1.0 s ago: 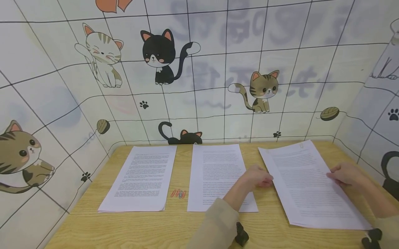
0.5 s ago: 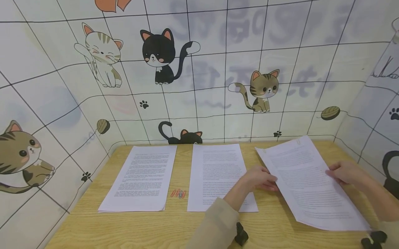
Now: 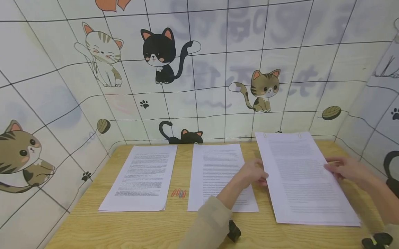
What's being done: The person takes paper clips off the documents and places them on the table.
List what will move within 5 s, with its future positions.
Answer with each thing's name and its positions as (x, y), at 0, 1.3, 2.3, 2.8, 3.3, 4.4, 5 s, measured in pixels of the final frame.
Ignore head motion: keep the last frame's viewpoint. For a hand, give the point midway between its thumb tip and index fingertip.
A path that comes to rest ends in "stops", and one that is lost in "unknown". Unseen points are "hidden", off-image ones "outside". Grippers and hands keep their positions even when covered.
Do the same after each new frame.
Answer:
stack of printed white pages: (300, 178) (267, 170) (239, 176) (236, 176) (234, 182) (236, 190) (237, 190)
yellow paper clip: (266, 136) (239, 122) (215, 126) (210, 128) (203, 138) (197, 151) (197, 153)
yellow paper clip: (299, 136) (282, 120) (258, 126) (257, 126) (251, 132) (246, 138) (247, 138)
left hand: (270, 171) (233, 165) (207, 172) (203, 173) (200, 152) stops
right hand: (328, 163) (294, 157) (267, 164) (262, 163) (258, 166) stops

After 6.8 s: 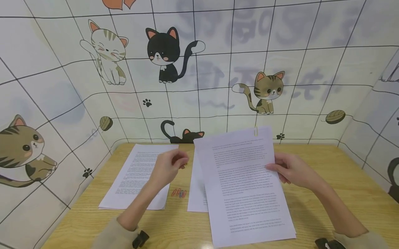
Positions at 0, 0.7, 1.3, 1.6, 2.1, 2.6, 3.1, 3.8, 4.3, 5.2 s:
yellow paper clip: (187, 160) (180, 176) (177, 193) (174, 198) stops
left hand: (190, 161) (182, 177) (178, 191) (177, 196) (177, 192) (180, 180) (191, 167) (207, 149) (220, 138) (239, 127)

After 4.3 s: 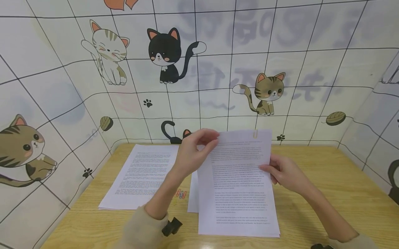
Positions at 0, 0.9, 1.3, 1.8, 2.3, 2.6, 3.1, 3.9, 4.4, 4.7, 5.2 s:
yellow paper clip: (256, 133) (254, 135) (254, 136) (254, 137) (253, 139) (252, 133) (248, 132) (220, 142) (209, 150) (202, 156) (192, 166)
left hand: (220, 139) (240, 128) (252, 129) (257, 134) (257, 134) (255, 128) (250, 127) (224, 139) (213, 148) (206, 154) (196, 164)

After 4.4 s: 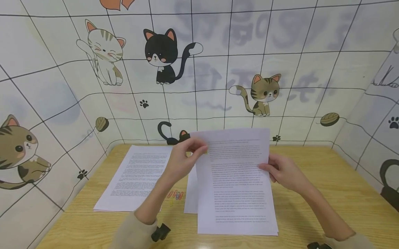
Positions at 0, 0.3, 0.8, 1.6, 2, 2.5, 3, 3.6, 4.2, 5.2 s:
yellow paper clip: (206, 151) (199, 156) (189, 167) (180, 182) (177, 190) (177, 199) (175, 202) stops
left hand: (209, 149) (202, 154) (192, 164) (183, 180) (180, 186) (178, 196) (178, 200) (179, 192) (190, 176) (205, 172)

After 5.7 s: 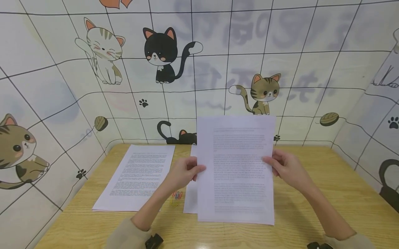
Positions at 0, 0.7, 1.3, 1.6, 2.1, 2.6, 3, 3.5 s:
stack of printed white pages: (235, 169) (239, 159) (251, 153) (259, 154) (271, 156) (280, 160) (285, 166) hidden
left hand: (204, 172) (210, 162) (222, 163) (230, 162) (242, 162) (251, 164) (256, 167) unknown
right hand: (265, 159) (271, 157) (284, 152) (291, 151) (303, 150) (311, 150) (314, 155) unknown

